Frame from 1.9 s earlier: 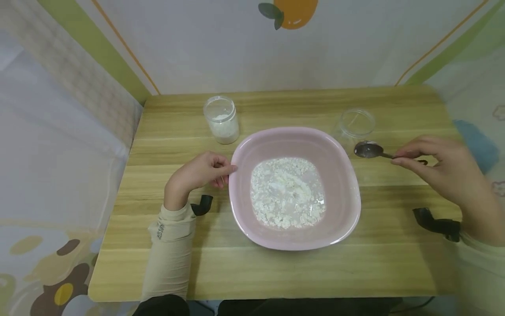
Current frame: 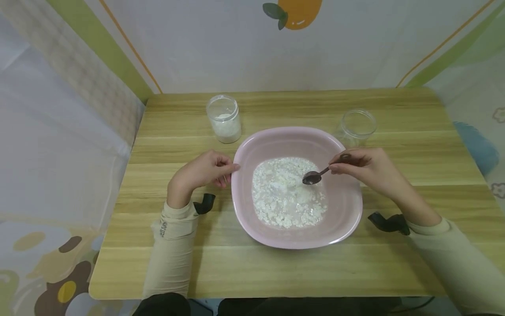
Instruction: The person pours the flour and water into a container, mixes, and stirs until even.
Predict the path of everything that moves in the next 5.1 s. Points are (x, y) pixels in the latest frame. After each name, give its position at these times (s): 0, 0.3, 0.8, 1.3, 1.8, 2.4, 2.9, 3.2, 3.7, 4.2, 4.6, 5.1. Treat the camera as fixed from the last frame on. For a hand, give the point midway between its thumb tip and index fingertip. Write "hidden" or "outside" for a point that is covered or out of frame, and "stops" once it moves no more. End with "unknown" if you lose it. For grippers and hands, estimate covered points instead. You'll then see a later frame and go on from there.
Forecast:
small metal spoon: (324, 171) (323, 174) (310, 191) (307, 176) (321, 180) (307, 167) (319, 183) (302, 184) (304, 166) (322, 192) (295, 183) (322, 167)
right hand: (328, 168) (322, 172) (306, 191) (305, 176) (317, 180) (307, 165) (315, 182) (300, 183) (300, 165) (317, 188) (294, 182) (317, 168)

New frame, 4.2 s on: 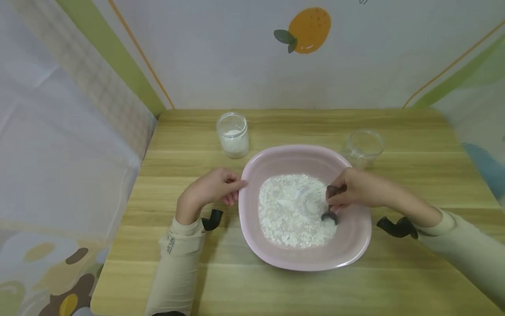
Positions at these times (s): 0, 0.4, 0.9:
small metal spoon: (330, 209) (302, 199) (330, 184)
right hand: (325, 205) (302, 197) (325, 184)

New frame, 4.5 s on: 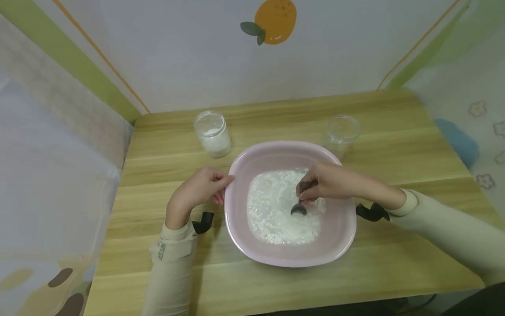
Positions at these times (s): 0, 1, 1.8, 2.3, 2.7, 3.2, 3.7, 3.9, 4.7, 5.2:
small metal spoon: (301, 202) (316, 179) (305, 178) (303, 160) (310, 184) (300, 162) (307, 179) (306, 173) (312, 175) (303, 185)
pink plastic basin: (290, 204) (290, 200) (285, 187) (286, 188) (287, 189) (287, 188) (284, 198) (285, 196) (288, 190) (288, 189)
left hand: (229, 188) (227, 187) (224, 182) (224, 180) (225, 177) (225, 176) (226, 177) (225, 180) (226, 170) (225, 172)
right hand: (299, 200) (311, 179) (302, 179) (302, 161) (305, 183) (299, 166) (303, 181) (303, 172) (310, 179) (302, 185)

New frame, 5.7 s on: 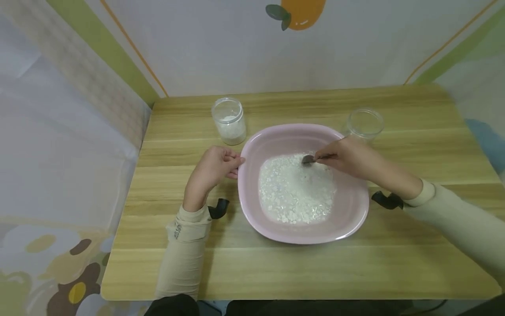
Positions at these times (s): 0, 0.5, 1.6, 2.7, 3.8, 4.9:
small metal spoon: (313, 159) (321, 175) (313, 181) (313, 163) (305, 166) (294, 170)
right hand: (315, 161) (319, 175) (314, 184) (311, 162) (305, 168) (292, 173)

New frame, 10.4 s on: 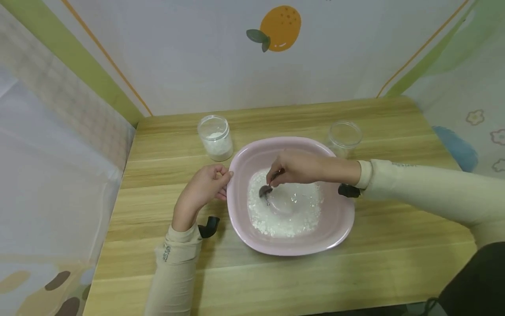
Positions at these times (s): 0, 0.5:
small metal spoon: (270, 185) (297, 183)
right hand: (268, 189) (291, 181)

